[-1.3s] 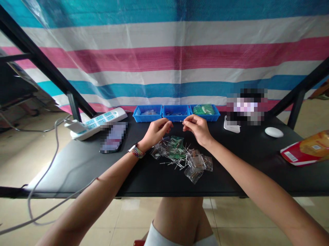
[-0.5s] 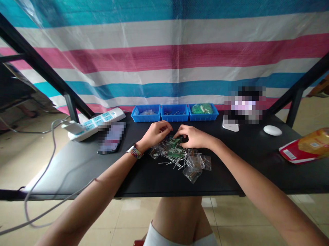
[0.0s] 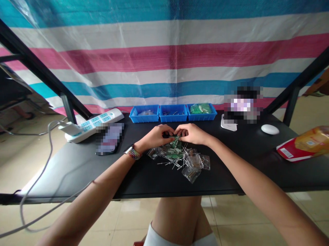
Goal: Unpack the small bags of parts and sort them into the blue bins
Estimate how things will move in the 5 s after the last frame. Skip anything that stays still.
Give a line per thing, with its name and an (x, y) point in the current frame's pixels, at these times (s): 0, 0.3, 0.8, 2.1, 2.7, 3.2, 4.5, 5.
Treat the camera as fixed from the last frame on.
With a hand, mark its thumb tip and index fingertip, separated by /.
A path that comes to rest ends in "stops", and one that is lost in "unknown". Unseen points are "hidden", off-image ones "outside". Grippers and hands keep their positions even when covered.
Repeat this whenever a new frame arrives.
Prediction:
small bag of green parts: (175, 142) (175, 139) (175, 130) (173, 120) (197, 108) (198, 108) stops
thin metal pin: hidden hidden hidden hidden hidden hidden (180, 133) (175, 128)
left hand: (175, 140)/(175, 135) (172, 135)/(175, 130) (174, 132)/(173, 124) (170, 123)/(167, 128) (169, 121)/(169, 122) (167, 121)/(168, 119) (172, 133)/(175, 131) (174, 132)/(174, 130)
right hand: (180, 140)/(174, 136) (178, 135)/(175, 130) (178, 126)/(179, 123) (178, 120)/(179, 125) (195, 108)/(197, 109) (199, 111)/(200, 110) (179, 132)/(178, 132) (175, 126)/(177, 124)

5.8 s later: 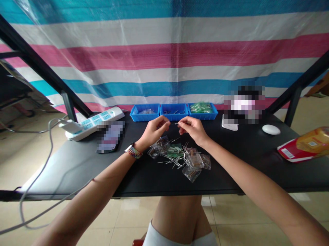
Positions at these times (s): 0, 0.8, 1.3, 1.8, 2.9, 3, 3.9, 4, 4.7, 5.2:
thin metal pin: (174, 124) (178, 109) hidden hidden hidden hidden hidden hidden hidden hidden
thin metal pin: (174, 140) (174, 140) (175, 139) (178, 134) (173, 124) (174, 124) (178, 111) hidden hidden hidden
thin metal pin: hidden hidden hidden hidden hidden hidden hidden hidden (171, 136) (173, 128)
left hand: (171, 123)/(169, 127) (168, 119)/(168, 124) (168, 120)/(168, 126) (169, 121)/(169, 127) (170, 121)/(166, 129) (171, 121)/(167, 128) (169, 119)/(168, 127) (168, 119)/(167, 127) (173, 128)/(171, 131) (173, 131)/(172, 130)
right hand: (177, 123)/(179, 125) (182, 114)/(182, 112) (177, 142)/(174, 143) (176, 131)/(176, 131) (176, 126)/(178, 125) (176, 124)/(179, 125) (181, 114)/(182, 113) (184, 113)/(182, 110) (175, 137)/(175, 137) (174, 129)/(174, 124)

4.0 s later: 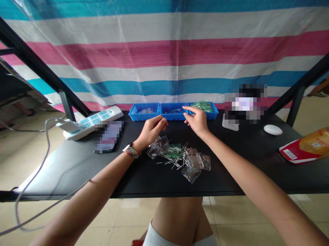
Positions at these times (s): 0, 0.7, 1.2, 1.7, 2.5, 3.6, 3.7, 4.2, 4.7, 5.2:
thin metal pin: hidden (170, 136) (172, 127) (175, 125) (174, 122) hidden hidden hidden hidden hidden
left hand: (167, 119)/(167, 127) (172, 128)/(170, 131) (172, 131)/(171, 130) (174, 128)/(169, 128) (173, 124)/(169, 124) (168, 118)/(166, 126) (167, 118)/(166, 126) (166, 118)/(165, 126) (170, 124)/(168, 128) (170, 125)/(169, 123)
right hand: (183, 112)/(182, 109) (175, 137)/(175, 137) (173, 128)/(174, 123) (174, 127)/(179, 124) (177, 120)/(178, 125) (183, 116)/(181, 114) (177, 125)/(175, 125) (161, 147)/(159, 147) (172, 129)/(173, 129) (174, 122)/(177, 123)

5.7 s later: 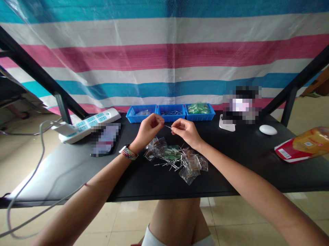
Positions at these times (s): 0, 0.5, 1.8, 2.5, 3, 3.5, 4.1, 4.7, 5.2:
small clear bag of parts: (153, 143) (153, 143) (153, 141) (166, 128) (169, 128) (155, 113) (147, 113) hidden hidden
small clear bag of parts: hidden hidden (153, 143) (153, 143) (153, 143) (153, 143) (153, 142) (170, 125) (169, 129)
left hand: (165, 122)/(162, 123) (168, 125)/(166, 127) (156, 143)/(156, 140) (168, 127)/(169, 121) (170, 129)/(173, 125) (158, 115)/(153, 112) (148, 115)/(148, 110) (166, 128)/(171, 123) (167, 126)/(170, 125)
right hand: (169, 129)/(173, 128) (173, 123)/(175, 123) (176, 125)/(174, 124) (170, 131)/(165, 131) (172, 123)/(174, 119) (169, 132)/(168, 127) (160, 150)/(155, 143) (173, 127)/(172, 122) (168, 129)/(170, 129)

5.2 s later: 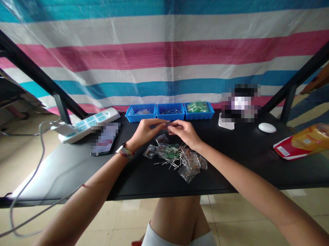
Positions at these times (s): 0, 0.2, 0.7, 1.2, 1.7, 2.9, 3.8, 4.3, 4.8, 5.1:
small clear bag of parts: (168, 128) (167, 130) (170, 122) (170, 120) (152, 111) hidden hidden hidden hidden hidden
small clear bag of parts: (162, 139) (162, 139) (162, 139) (162, 139) (161, 140) (170, 126) (172, 125) (143, 110) hidden hidden
small clear bag of parts: (161, 148) (161, 148) (161, 148) (161, 148) (161, 148) (161, 148) (161, 148) (161, 148) (164, 135) (170, 126)
left hand: (166, 125)/(169, 124) (167, 126)/(170, 125) (166, 124)/(170, 124) (167, 128)/(169, 113) (151, 110)/(150, 111) (170, 130)/(174, 123) (168, 129)/(173, 125) (144, 108)/(140, 108) (150, 117)/(151, 108) (170, 130)/(175, 125)
right hand: (167, 128)/(169, 127) (166, 128)/(170, 132) (173, 120)/(172, 127) (171, 124)/(175, 118) (172, 136)/(163, 138) (172, 122)/(171, 120) (172, 122)/(173, 125) (164, 144)/(163, 143) (167, 135)/(163, 134) (171, 124)/(172, 119)

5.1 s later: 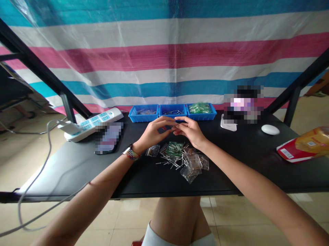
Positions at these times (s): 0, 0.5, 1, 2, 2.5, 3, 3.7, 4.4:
small clear bag of parts: (173, 126) (172, 128) (173, 126) (147, 113) hidden hidden hidden hidden
small clear bag of parts: (153, 150) (153, 150) (153, 150) (153, 147) (169, 133) (171, 125) (172, 122) (145, 113)
left hand: (172, 130)/(178, 126) (171, 126)/(172, 126) (169, 127)/(175, 124) (148, 115)/(150, 111) (162, 125)/(168, 118) (169, 126)/(171, 126) (168, 124)/(169, 123) (149, 116)/(145, 110)
right hand: (174, 124)/(175, 119) (172, 126)/(174, 129) (175, 124)/(176, 126) (157, 161)/(153, 153) (167, 134)/(167, 130) (172, 126)/(171, 122) (176, 122)/(174, 128) (171, 149)/(169, 143)

